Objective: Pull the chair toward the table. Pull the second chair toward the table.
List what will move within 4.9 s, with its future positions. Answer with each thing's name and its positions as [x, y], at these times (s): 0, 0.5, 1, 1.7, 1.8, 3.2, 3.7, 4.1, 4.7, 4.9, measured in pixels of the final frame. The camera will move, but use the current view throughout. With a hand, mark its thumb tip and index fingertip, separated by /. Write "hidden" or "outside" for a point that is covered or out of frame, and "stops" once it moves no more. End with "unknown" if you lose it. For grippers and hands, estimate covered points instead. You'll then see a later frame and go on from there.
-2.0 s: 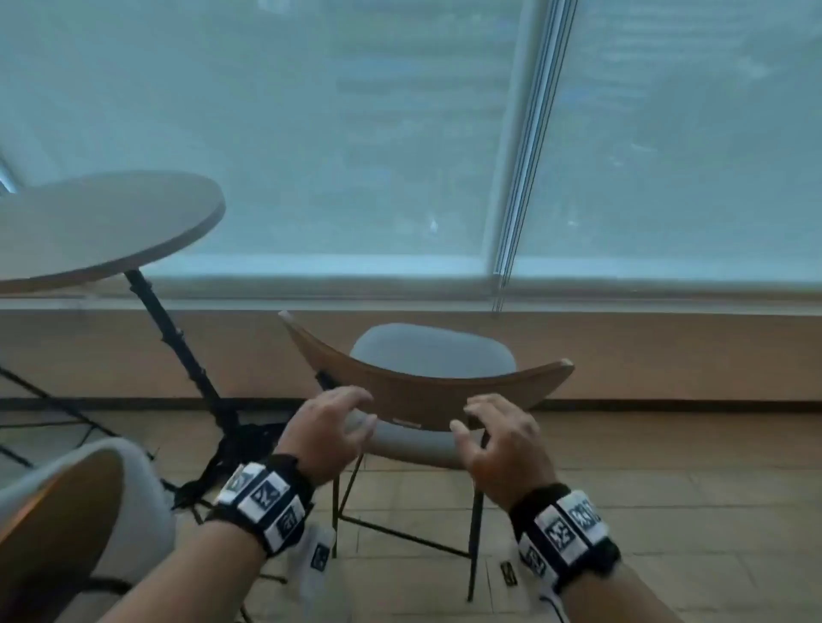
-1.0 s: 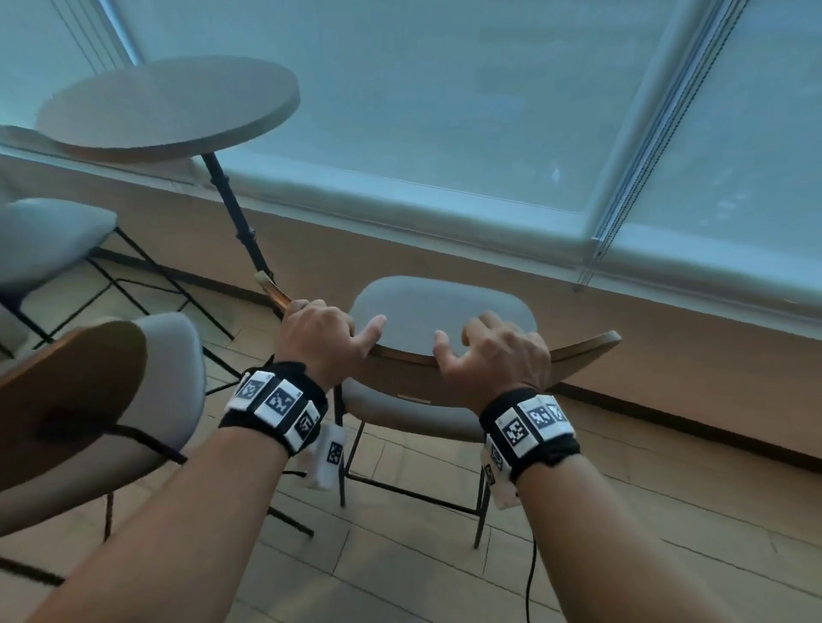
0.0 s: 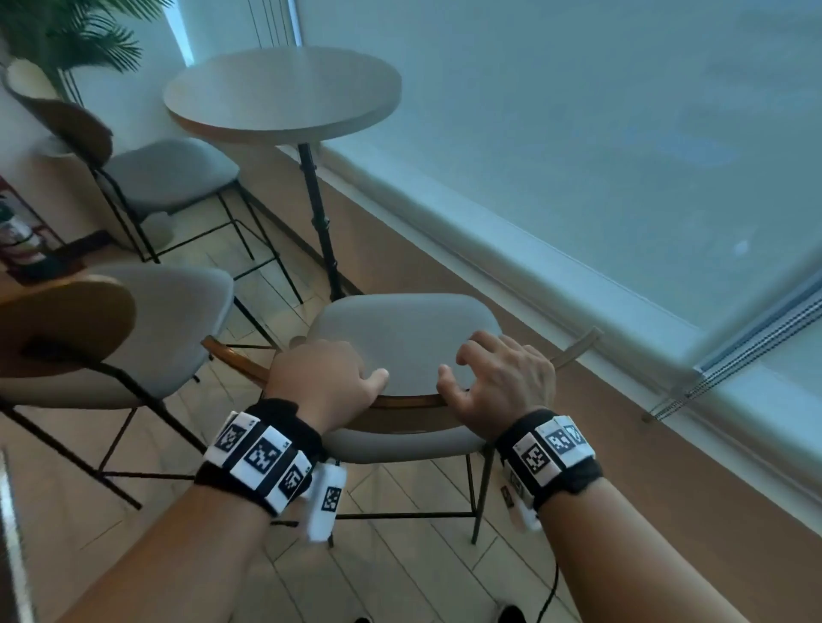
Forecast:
grey padded high chair with wooden backrest: [408, 378] [436, 365] [446, 346] [449, 328] [449, 326] [375, 328] stops
grey padded high chair with wooden backrest: [116, 334] [116, 334] [116, 334] [116, 334] [116, 334] [116, 334] [80, 329] [86, 304] [64, 312] [60, 320]
left hand: [384, 361]/[343, 392] [462, 350]/[438, 399] [477, 312]/[462, 355] [487, 283]/[474, 317] [487, 282]/[476, 314] outside outside outside outside outside
right hand: [442, 360]/[465, 368] [499, 333]/[512, 334] [510, 297]/[516, 298] [514, 269]/[519, 272] [515, 266]/[519, 270] [63, 432]/[81, 423] outside outside outside outside

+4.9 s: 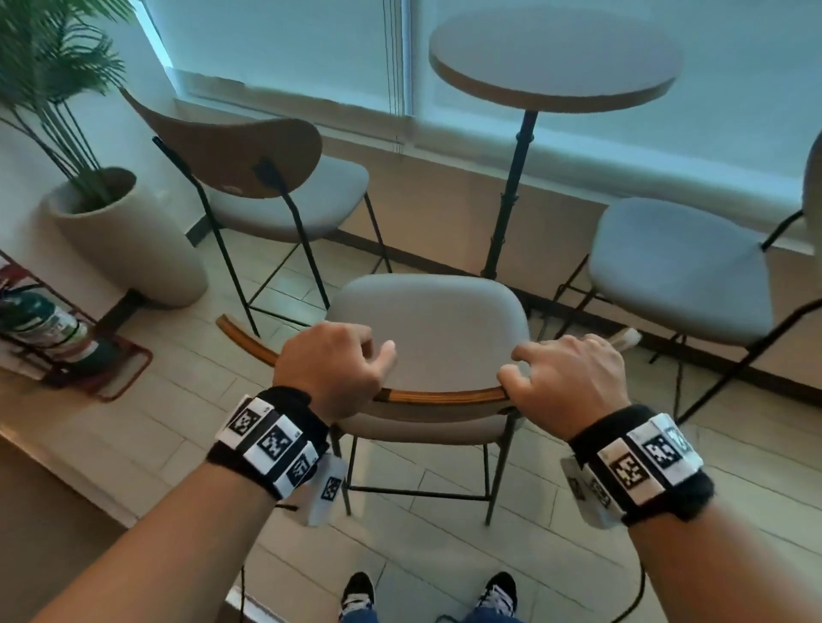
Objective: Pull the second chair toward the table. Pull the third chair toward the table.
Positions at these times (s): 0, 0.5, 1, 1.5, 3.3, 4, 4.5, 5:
grey padded high chair with wooden backrest: [426, 357] [439, 357] [436, 347] [441, 347] [393, 299] stops
grey padded high chair with wooden backrest: [285, 195] [285, 195] [285, 195] [285, 195] [285, 195] [285, 193] [271, 188] [277, 174]
left hand: [392, 337]/[368, 368] [371, 320]/[348, 344] [362, 296]/[338, 320] [368, 295]/[340, 320] unknown
right hand: [506, 358]/[523, 376] [476, 372]/[495, 376] [481, 352]/[497, 362] [483, 352]/[496, 366] unknown

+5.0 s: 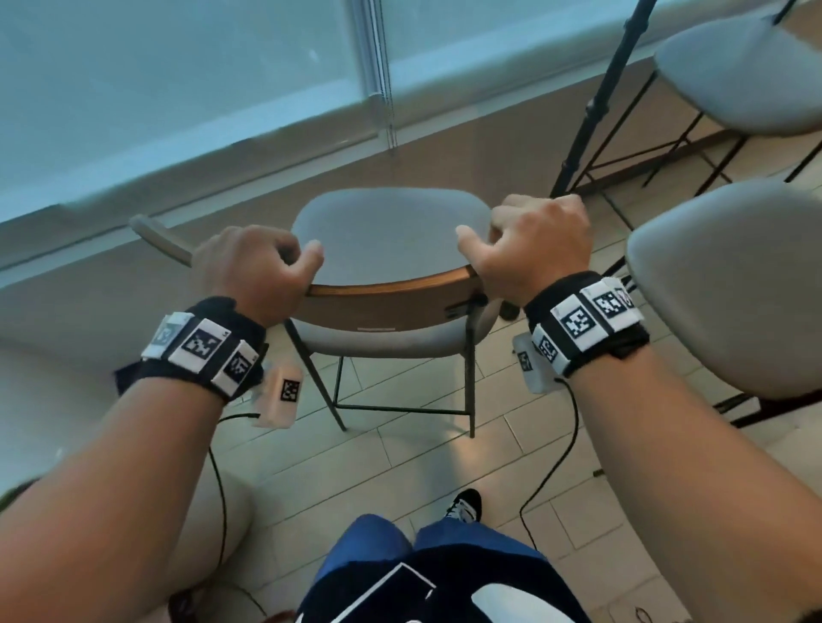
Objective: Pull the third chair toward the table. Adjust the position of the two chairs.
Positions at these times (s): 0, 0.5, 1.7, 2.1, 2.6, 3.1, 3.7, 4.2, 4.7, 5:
grey padded high chair with wooden backrest: [735, 283] [735, 283] [735, 283] [735, 283] [735, 283] [735, 283] [735, 283] [735, 283] [763, 272] [752, 274]
grey padded high chair with wooden backrest: [392, 272] [420, 240] [415, 220] [414, 212] [433, 202] [430, 188] [441, 195] [441, 195] [442, 200] [436, 200]
left hand: [319, 234]/[295, 282] [351, 173]/[325, 209] [303, 131]/[302, 167] [329, 118]/[330, 148] [345, 118]/[341, 158] [368, 111]/[369, 147] [348, 265]/[349, 219] [486, 370]/[480, 367] [554, 224]/[529, 198] [542, 227]/[518, 202]
right hand: [463, 221]/[499, 253] [490, 195]/[518, 234] [360, 178]/[413, 239] [358, 165]/[405, 215] [373, 148]/[416, 193] [390, 128]/[432, 175] [460, 349]/[472, 364] [607, 365]/[618, 371] [635, 257]/[681, 244] [634, 256]/[688, 246]

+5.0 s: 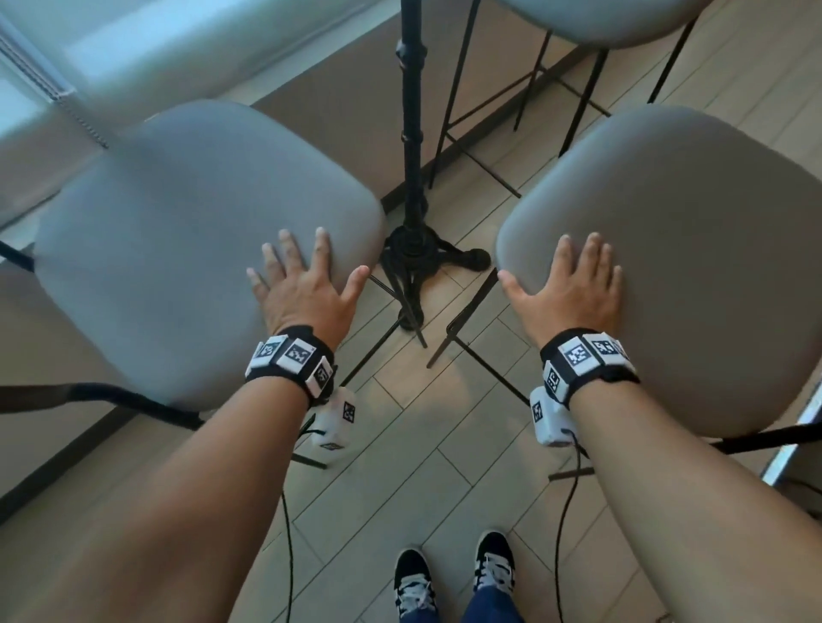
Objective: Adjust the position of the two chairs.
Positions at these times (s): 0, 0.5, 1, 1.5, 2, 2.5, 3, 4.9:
grey padded high chair with wooden backrest: [668, 263] [648, 269] [643, 262] [642, 253] [639, 248] [631, 242] [626, 241] [634, 243]
grey padded high chair with wooden backrest: [205, 251] [199, 264] [181, 265] [190, 254] [176, 259] [176, 258] [177, 259] [203, 268]
left hand: [362, 264]/[318, 229] [335, 311]/[309, 271] [317, 306]/[283, 270] [332, 281]/[294, 248] [314, 288]/[275, 253] stops
right hand: [506, 272]/[573, 235] [491, 301]/[544, 256] [487, 290]/[540, 245] [487, 279]/[537, 234] [486, 271]/[535, 229] [479, 266]/[527, 228] [477, 267]/[523, 225] unknown

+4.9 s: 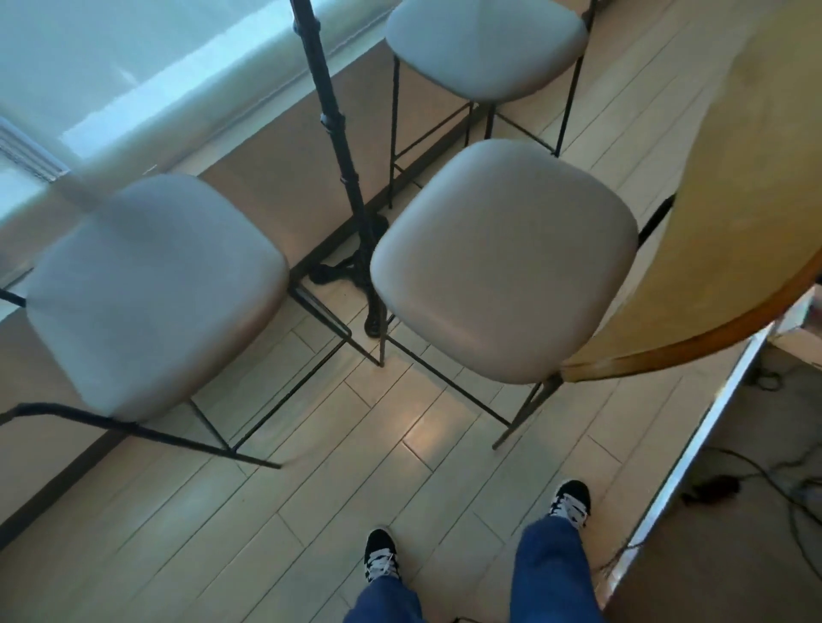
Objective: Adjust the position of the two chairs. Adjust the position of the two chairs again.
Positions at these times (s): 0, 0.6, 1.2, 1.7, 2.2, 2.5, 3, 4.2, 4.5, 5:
grey padded high chair with wooden backrest: [503, 261] [503, 261] [503, 261] [503, 261] [505, 263] [509, 260] [512, 262] [519, 267] stops

